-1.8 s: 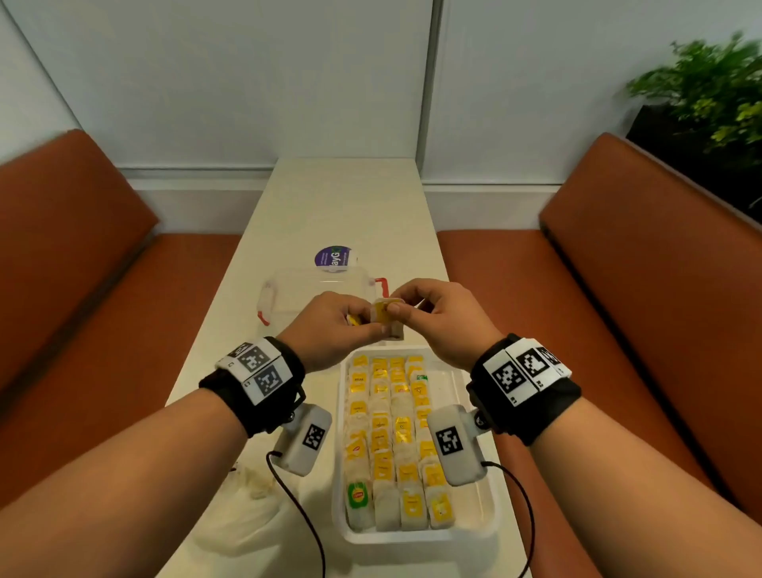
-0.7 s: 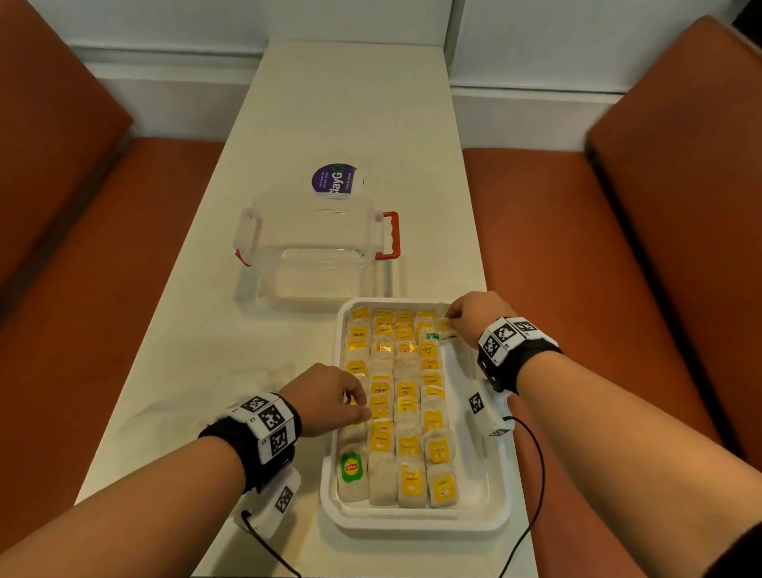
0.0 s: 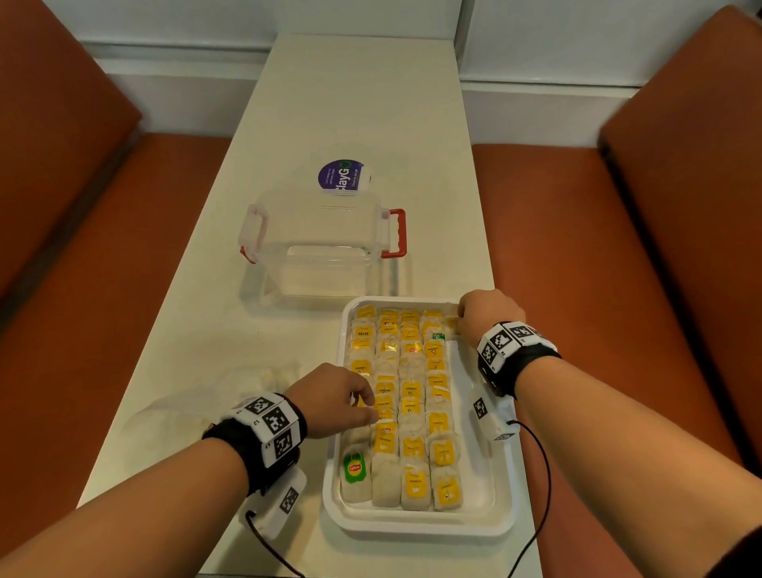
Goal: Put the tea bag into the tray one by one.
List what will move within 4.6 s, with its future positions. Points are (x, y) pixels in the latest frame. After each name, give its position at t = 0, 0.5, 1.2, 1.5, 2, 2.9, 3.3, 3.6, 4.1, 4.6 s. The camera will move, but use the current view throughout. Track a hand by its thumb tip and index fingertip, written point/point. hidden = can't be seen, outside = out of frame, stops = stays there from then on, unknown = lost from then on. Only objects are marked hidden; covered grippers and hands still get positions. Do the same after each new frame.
tea bag with yellow tag: hidden hidden (356, 366) (353, 370) (387, 356) (398, 339) (390, 337) (396, 323) (404, 328) (463, 331)
left hand: (381, 411)/(375, 401) (364, 338)/(357, 368) (339, 307)/(381, 350) (343, 311)/(387, 350) (381, 340)/(366, 355) (372, 332)/(374, 330) (382, 314)/(394, 326) (385, 318)/(391, 323) (412, 337)/(420, 341) (374, 394)/(370, 380)
right hand: (471, 313)/(465, 318) (422, 309)/(427, 310) (367, 352)/(362, 354) (356, 358)/(355, 359) (387, 333)/(385, 333) (410, 305)/(398, 310) (393, 316)/(382, 310) (403, 310)/(395, 279) (403, 314)/(401, 315) (461, 314)/(459, 312)

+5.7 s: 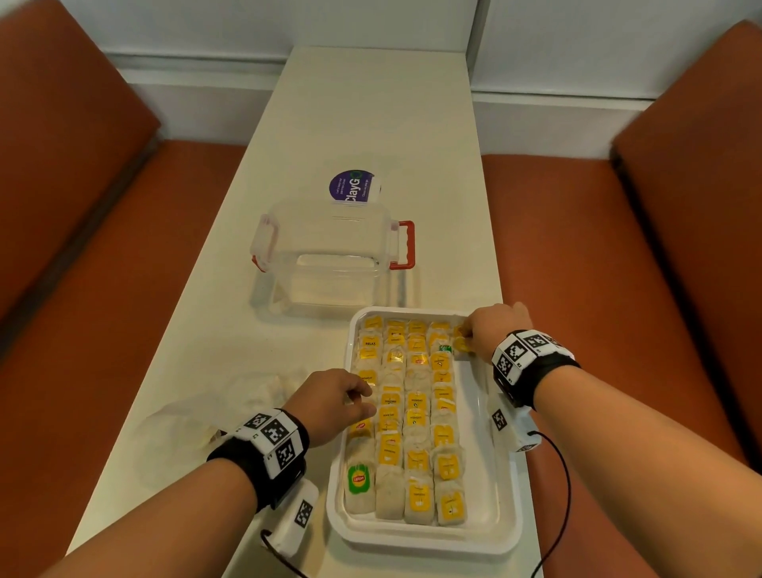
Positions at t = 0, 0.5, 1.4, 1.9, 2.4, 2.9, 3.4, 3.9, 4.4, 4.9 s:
tea bag with yellow tag: hidden hidden (353, 394) (380, 391) (405, 376) (428, 376) (456, 357) (468, 371) (462, 360) (465, 361)
left hand: (376, 403)/(371, 388) (376, 402)/(372, 386) (344, 335)/(367, 372) (387, 349)/(409, 377) (418, 390)/(421, 399) (428, 393)/(430, 370) (403, 377)/(391, 355) (351, 384)/(340, 389) (355, 383)/(340, 383) (353, 368)/(339, 355)
right hand: (476, 333)/(472, 337) (472, 337)/(468, 344) (398, 358)/(397, 342) (389, 378)/(392, 385) (406, 370)/(411, 373) (425, 372)/(426, 365) (452, 345)/(451, 338) (469, 366)/(465, 363) (482, 345)/(480, 357) (465, 315)/(467, 314)

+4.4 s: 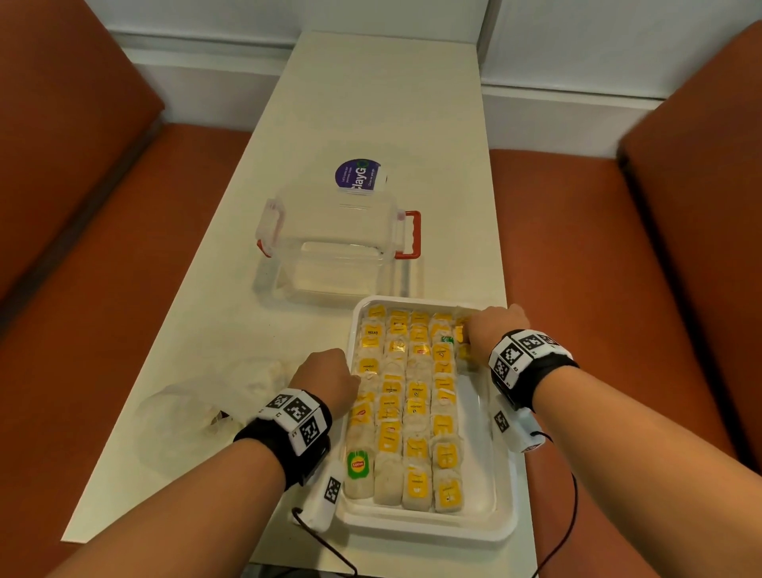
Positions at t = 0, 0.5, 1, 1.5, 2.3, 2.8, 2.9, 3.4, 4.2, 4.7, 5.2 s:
clear plastic bag: (202, 417) (202, 417) (202, 417) (214, 442) (231, 437) (219, 452) (217, 459) (229, 438) stops
bunch of tea bags: hidden hidden hidden hidden (266, 422) (221, 417) (207, 411) (192, 385) (266, 359) (254, 320) (247, 312)
tea bag with yellow tag: hidden hidden hidden hidden hidden hidden hidden (219, 379) (324, 324) (332, 327) (303, 335)
left hand: (357, 370)/(341, 370) (356, 354)/(342, 342) (208, 378)/(200, 386) (202, 441)/(187, 454) (259, 423)/(256, 422) (225, 417)/(229, 418) (212, 410)/(219, 409) (198, 395)/(216, 380) (277, 352)/(285, 356) (262, 310)/(274, 310) (253, 299)/(266, 305)
right hand: (484, 337)/(481, 349) (470, 306)/(471, 305) (308, 381)/(316, 366) (267, 394)/(279, 393) (274, 398)/(281, 398) (269, 393)/(285, 389) (258, 399)/(277, 383) (218, 369)/(223, 371) (337, 317)/(332, 320) (348, 319)/(343, 324) (323, 335)/(316, 335)

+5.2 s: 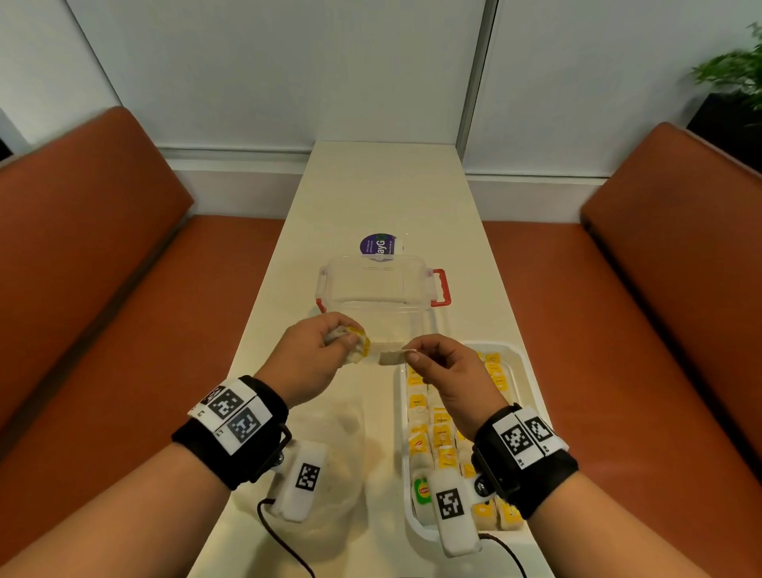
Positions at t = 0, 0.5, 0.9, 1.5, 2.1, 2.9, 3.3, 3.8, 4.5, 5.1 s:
bunch of tea bags: (350, 342) (346, 306) (364, 313) (370, 335) (356, 342) (322, 350) (308, 369) (353, 359) (381, 361) (355, 353)
tea bag with yellow tag: (394, 356) (377, 381) (386, 378) (395, 368) (438, 354) (459, 335) (451, 334) (438, 336) (446, 340) (432, 344)
left hand: (353, 332)/(365, 335) (354, 292)/(366, 291) (370, 303)/(392, 296) (382, 328)/(391, 324) (362, 322)/(368, 316) (321, 329)/(331, 322) (306, 352)/(315, 348) (390, 383)/(379, 354) (402, 360)/(412, 365) (373, 355)/(371, 367)
right hand: (408, 356)/(406, 354) (390, 381)/(385, 377) (394, 368)/(394, 373) (398, 367)/(399, 357) (443, 347)/(436, 344) (455, 318)/(452, 320) (446, 319)/(443, 320) (437, 320)/(435, 327) (440, 325)/(440, 332) (420, 345)/(423, 330)

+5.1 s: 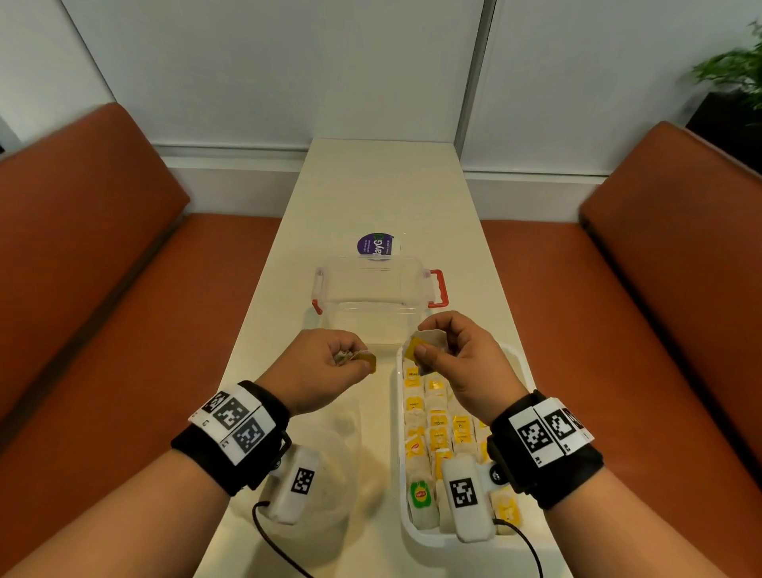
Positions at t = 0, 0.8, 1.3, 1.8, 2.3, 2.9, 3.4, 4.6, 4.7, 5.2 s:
bunch of tea bags: (350, 358) (342, 344) (347, 356) (373, 401) (363, 371) (345, 349) (327, 326) (384, 356) (390, 355) (391, 353)
tea bag with yellow tag: (429, 348) (435, 356) (436, 355) (425, 349) (426, 358) (438, 344) (437, 351) (450, 347) (439, 353) (435, 363)
left hand: (368, 359)/(366, 371) (366, 326)/(344, 344) (370, 371)/(370, 356) (386, 340)/(422, 384) (376, 311)/(394, 316) (379, 366)/(398, 368) (366, 327)/(366, 319) (414, 355)/(413, 368) (421, 356)/(414, 371) (430, 360)/(419, 353)
right hand: (416, 349)/(420, 334) (416, 361)/(423, 344) (417, 357)/(422, 343) (407, 352)/(413, 335) (411, 363)/(415, 343) (420, 344)/(425, 332) (424, 342)/(422, 336) (439, 329)/(431, 327) (432, 335)/(422, 336) (432, 355)/(426, 341)

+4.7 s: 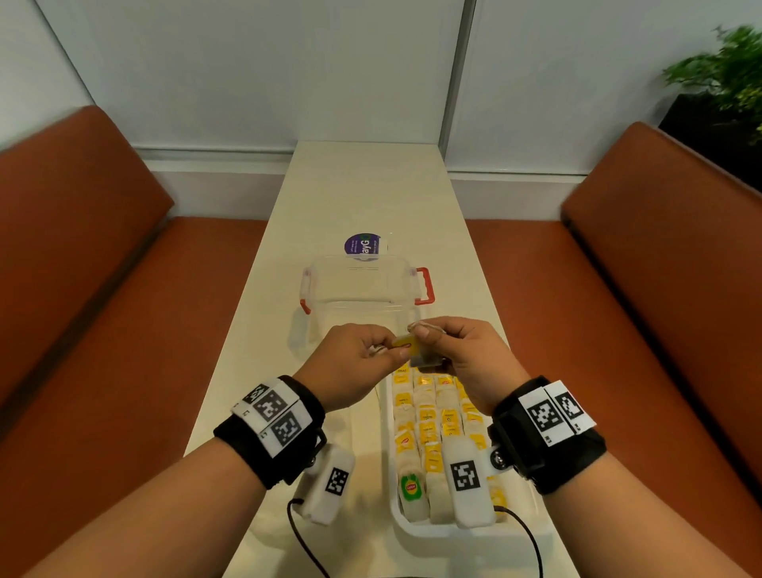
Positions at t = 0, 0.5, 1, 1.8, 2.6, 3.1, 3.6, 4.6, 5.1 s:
bunch of tea bags: (377, 349) (378, 347) (420, 361) (402, 386) (403, 383) (397, 385) (388, 379) (405, 383) (366, 369)
tea bag with yellow tag: (424, 346) (421, 355) (473, 362) (494, 398) (499, 400) (489, 388) stops
tea bag with yellow tag: hidden hidden hidden hidden hidden hidden hidden (412, 346) (425, 326)
left hand: (407, 349)/(400, 364) (416, 353)/(405, 347) (449, 368)/(443, 362) (428, 387)/(421, 384) (431, 385)/(424, 381) (425, 386)/(416, 382) (415, 375)/(407, 382) (381, 320)/(422, 351) (380, 316)/(388, 337)
right hand: (417, 328)/(408, 330) (418, 349)/(411, 335) (466, 352)/(460, 350) (489, 393)/(487, 395) (496, 397)/(496, 392) (495, 375)/(488, 380) (492, 358)/(487, 358) (425, 334)/(429, 340) (431, 312)/(431, 315)

